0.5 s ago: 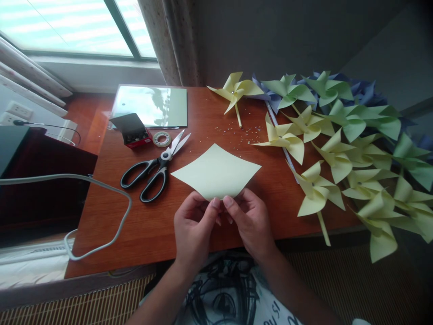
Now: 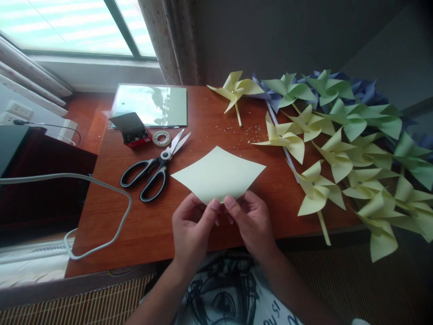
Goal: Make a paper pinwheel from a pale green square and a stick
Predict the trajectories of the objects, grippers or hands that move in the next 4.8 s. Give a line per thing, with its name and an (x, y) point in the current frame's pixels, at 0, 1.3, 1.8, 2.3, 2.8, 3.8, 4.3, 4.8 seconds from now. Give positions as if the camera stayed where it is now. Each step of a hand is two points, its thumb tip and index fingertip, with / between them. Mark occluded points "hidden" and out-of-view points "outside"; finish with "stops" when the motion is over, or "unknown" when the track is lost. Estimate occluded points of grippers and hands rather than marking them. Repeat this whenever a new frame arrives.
pale green paper square: (218, 175) (218, 175) (224, 175) (219, 175) (224, 177) (237, 174) (236, 174) (224, 175)
left hand: (217, 202)/(216, 204) (222, 202)/(219, 203) (221, 202)/(219, 204) (224, 203)/(220, 202) (222, 202)/(219, 204) (222, 196)/(224, 200) (223, 200)/(224, 198) (219, 199)/(219, 203)
right hand: (224, 197)/(224, 204) (228, 200)/(227, 200) (226, 201)/(224, 200) (229, 199)/(227, 198) stops

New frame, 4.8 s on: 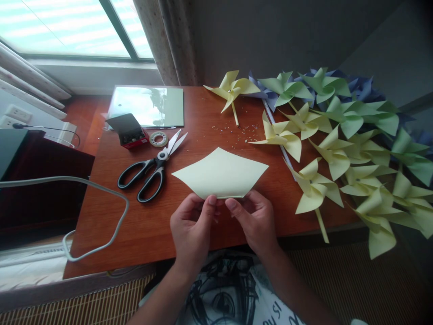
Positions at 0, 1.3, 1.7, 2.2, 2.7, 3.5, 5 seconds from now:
pale green paper square: (220, 174) (215, 175) (225, 174) (209, 179) (210, 170) (199, 173) (200, 171)
left hand: (215, 198)/(216, 203) (222, 200)/(220, 200) (221, 201)/(219, 198) (222, 205)/(220, 203) (211, 194)/(210, 192) (214, 198)/(209, 190) (206, 191)/(202, 188)
right hand: (226, 199)/(226, 197) (227, 199)/(225, 193) (227, 199)/(227, 194) (229, 199)/(228, 196) (225, 202)/(220, 203) (224, 195)/(220, 196) (216, 210)/(214, 215)

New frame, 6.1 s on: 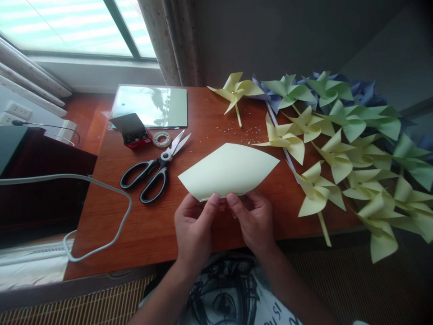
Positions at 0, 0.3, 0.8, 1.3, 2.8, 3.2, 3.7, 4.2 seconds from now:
pale green paper square: (227, 171) (219, 174) (213, 177) (223, 173) (216, 175) (213, 178) (211, 160) (210, 168)
left hand: (219, 197)/(216, 188) (219, 196)/(215, 188) (224, 201)/(221, 194) (223, 196)/(217, 190) (222, 198)/(218, 192) (230, 204)/(221, 192) (224, 203)/(220, 199) (225, 200)/(220, 195)

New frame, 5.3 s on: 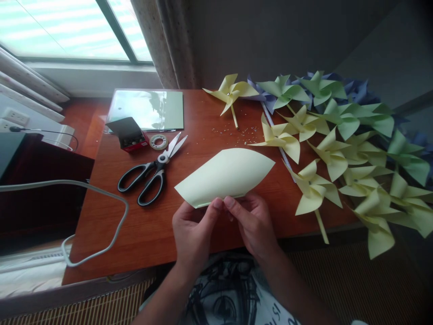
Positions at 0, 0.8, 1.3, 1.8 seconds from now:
pale green paper square: (224, 176) (217, 178) (215, 171) (227, 170)
left hand: (220, 201)/(214, 191) (213, 202)/(211, 200) (216, 200)/(214, 197) (218, 197)/(214, 195)

